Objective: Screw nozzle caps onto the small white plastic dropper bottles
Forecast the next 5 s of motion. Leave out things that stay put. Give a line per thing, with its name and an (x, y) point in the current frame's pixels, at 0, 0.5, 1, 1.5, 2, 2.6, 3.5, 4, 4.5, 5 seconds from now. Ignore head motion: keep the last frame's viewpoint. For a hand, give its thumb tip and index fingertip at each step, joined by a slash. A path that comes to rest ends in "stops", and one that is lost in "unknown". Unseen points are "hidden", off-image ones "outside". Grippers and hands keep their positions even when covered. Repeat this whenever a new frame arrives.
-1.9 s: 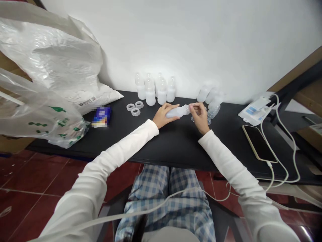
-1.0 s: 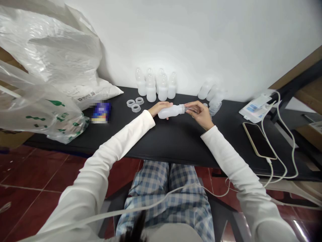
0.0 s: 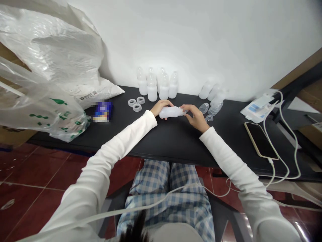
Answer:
small white plastic bottle: (170, 112) (175, 115) (172, 111) (175, 110) (172, 106) (171, 104) (176, 113) (170, 105) (128, 83) (134, 87)
white screw collar with nozzle: (181, 112) (186, 115) (182, 111) (185, 110) (182, 105) (180, 103) (185, 112) (181, 103) (126, 75) (132, 79)
clear dome cap: (204, 108) (204, 108) (204, 108) (204, 108) (203, 107) (193, 102) (190, 112) (186, 102) (125, 70) (131, 74)
clear nozzle tip: (195, 115) (195, 115) (195, 115) (195, 115) (195, 115) (195, 115) hidden hidden (191, 113) (189, 113)
left hand: (173, 101)/(172, 108) (179, 121)/(179, 110) (175, 117)/(177, 105) (175, 113)/(180, 105) (175, 111)/(175, 100) (174, 109)/(173, 98) (180, 118)/(180, 106) (175, 110)/(172, 99) (135, 86)/(125, 79) (140, 92)/(129, 84)
right hand: (182, 114)/(181, 110) (186, 107)/(187, 103) (181, 115)/(182, 107) (182, 112)/(184, 109) (202, 104)/(203, 103) (198, 99)/(197, 97) (187, 107)/(190, 111) (193, 101)/(189, 109) (190, 114)/(191, 112) (190, 113)/(187, 103)

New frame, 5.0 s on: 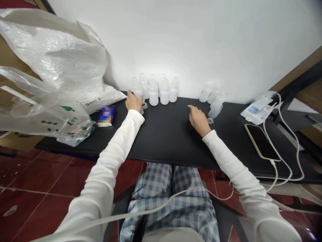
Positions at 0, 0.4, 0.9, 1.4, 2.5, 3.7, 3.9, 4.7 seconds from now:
white screw ring: (144, 106) (155, 107) (169, 110) (175, 110) (179, 113) (179, 113) (180, 113) (177, 113)
clear nozzle tip: (190, 116) (187, 115) (186, 114) (181, 116) (180, 116) (179, 117) (181, 116) (178, 117)
left hand: (142, 97)/(132, 89) (152, 109)/(148, 103) (171, 110)/(169, 109) (173, 108)/(171, 108) (181, 114)/(178, 111) (181, 113)/(179, 113) (181, 114)/(179, 111) (179, 114)/(176, 112)
right hand: (191, 116)/(188, 106) (187, 116)/(185, 114) (189, 117)/(183, 113) (181, 115)/(178, 113) (181, 111)/(182, 113) (179, 112)/(183, 114) (181, 113)/(183, 113) (178, 114)/(180, 114)

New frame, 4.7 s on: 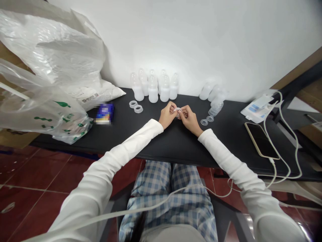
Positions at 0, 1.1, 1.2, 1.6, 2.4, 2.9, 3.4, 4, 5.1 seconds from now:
white screw ring: (178, 111) (179, 111) (179, 110) (179, 110) (178, 109) (179, 111) (178, 108) (200, 99) (190, 104)
clear nozzle tip: (178, 115) (180, 115) (180, 114) (179, 114) (179, 113) (180, 114) (181, 103) (204, 101) (195, 104)
small white plastic bottle: (205, 92) (205, 92) (205, 92) (205, 92) (205, 92) (205, 92) (205, 92) (205, 92) (176, 109)
left hand: (179, 111)/(176, 110) (178, 112)/(178, 110) (178, 111)/(178, 109) (178, 114)/(178, 108) (179, 112)/(177, 108) (180, 113)/(177, 109) (178, 108)/(177, 106) (184, 106)/(187, 99) (177, 114)/(173, 107)
right hand: (178, 111)/(180, 112) (179, 111)/(183, 113) (179, 111)/(182, 112) (179, 112)/(183, 111) (180, 110)/(181, 109) (179, 110)/(183, 112) (179, 112)/(183, 106) (200, 100)/(205, 99) (194, 105)/(195, 102)

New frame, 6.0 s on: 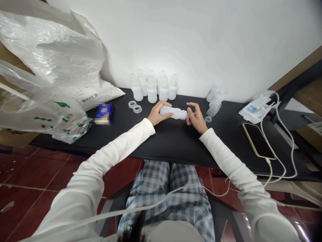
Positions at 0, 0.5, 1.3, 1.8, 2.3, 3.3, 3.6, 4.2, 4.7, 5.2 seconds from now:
white screw ring: (185, 115) (183, 113) (185, 108) (181, 105) (182, 107) (185, 116) (183, 114) (141, 82) (143, 85) (143, 86)
small white plastic bottle: (171, 112) (170, 111) (173, 110) (169, 107) (170, 109) (174, 117) (173, 112) (141, 91) (144, 95) (144, 96)
clear dome cap: (215, 106) (215, 106) (215, 106) (216, 105) (197, 105) (189, 116) (186, 114) (141, 77) (142, 79) (142, 79)
clear nozzle tip: (202, 123) (202, 123) (202, 123) (202, 123) (202, 123) (202, 123) (202, 123) (202, 123) (202, 122) (196, 119)
left hand: (174, 113)/(170, 107) (173, 111)/(170, 105) (173, 116)/(173, 105) (171, 112)/(169, 102) (172, 114)/(170, 104) (179, 120)/(175, 113) (173, 117)/(175, 105) (147, 94)/(136, 86) (147, 98)/(139, 90) (157, 113)/(156, 107)
right hand: (187, 108)/(185, 105) (182, 114)/(183, 113) (200, 99)/(193, 110) (214, 106)/(219, 102) (203, 100)/(199, 101) (192, 107)/(191, 113) (186, 107)/(185, 112) (193, 111)/(196, 118) (196, 117)/(201, 118) (199, 123)/(192, 114)

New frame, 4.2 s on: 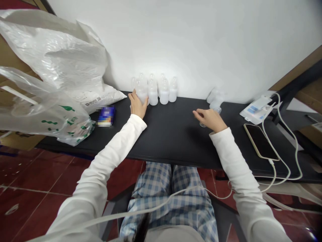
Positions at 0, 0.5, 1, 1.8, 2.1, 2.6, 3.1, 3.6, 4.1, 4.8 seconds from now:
clear nozzle tip: (203, 124) (203, 123) (197, 120) (184, 114) (181, 114) (181, 117) (178, 118) (180, 116) (178, 116) (180, 110)
left hand: (148, 97)/(137, 89) (148, 101)/(140, 93) (158, 115)/(157, 109) (176, 106)/(175, 111) (179, 108)/(177, 111) (182, 114)/(181, 111) (181, 114)/(179, 112) (181, 115)/(179, 111) (179, 116)/(176, 113) (179, 115)/(175, 112)
right hand: (193, 112)/(197, 119) (197, 118)/(202, 119) (200, 124)/(192, 115) (185, 112)/(184, 110) (181, 112)/(182, 113) (181, 112)/(185, 110) (178, 113)/(182, 116) (180, 112)/(183, 114) (178, 114)/(183, 115) (181, 114)/(181, 111)

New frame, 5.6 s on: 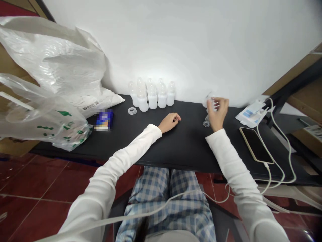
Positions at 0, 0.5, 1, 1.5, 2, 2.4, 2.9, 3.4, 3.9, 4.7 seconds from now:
white screw ring: (207, 102) (221, 97) (193, 102) (182, 107) (180, 113) (181, 116) (179, 114) (181, 116) (179, 110) (180, 111)
small white plastic bottle: (214, 104) (214, 105) (188, 110) (173, 112) (169, 115) (169, 116) (168, 114) stops
clear dome cap: (211, 117) (211, 117) (211, 117) (211, 117) (211, 117) (211, 117) (211, 117) (211, 117) (204, 114) (192, 108)
left hand: (177, 121)/(180, 121) (176, 122)/(179, 123) (182, 120)/(178, 109) (175, 117)/(175, 105) (172, 119)/(173, 109) (172, 121)/(174, 111) (171, 119)/(172, 108) (171, 117)/(175, 111) (171, 116)/(171, 107) (172, 117)/(171, 107)
right hand: (209, 100)/(212, 100) (216, 95)/(219, 93) (189, 99)/(190, 98) (185, 106)/(185, 105) (182, 116)/(184, 114) (182, 115)/(183, 110) (180, 119)/(179, 111) (181, 117)/(181, 114) (200, 104)/(201, 103) (197, 102)/(195, 104)

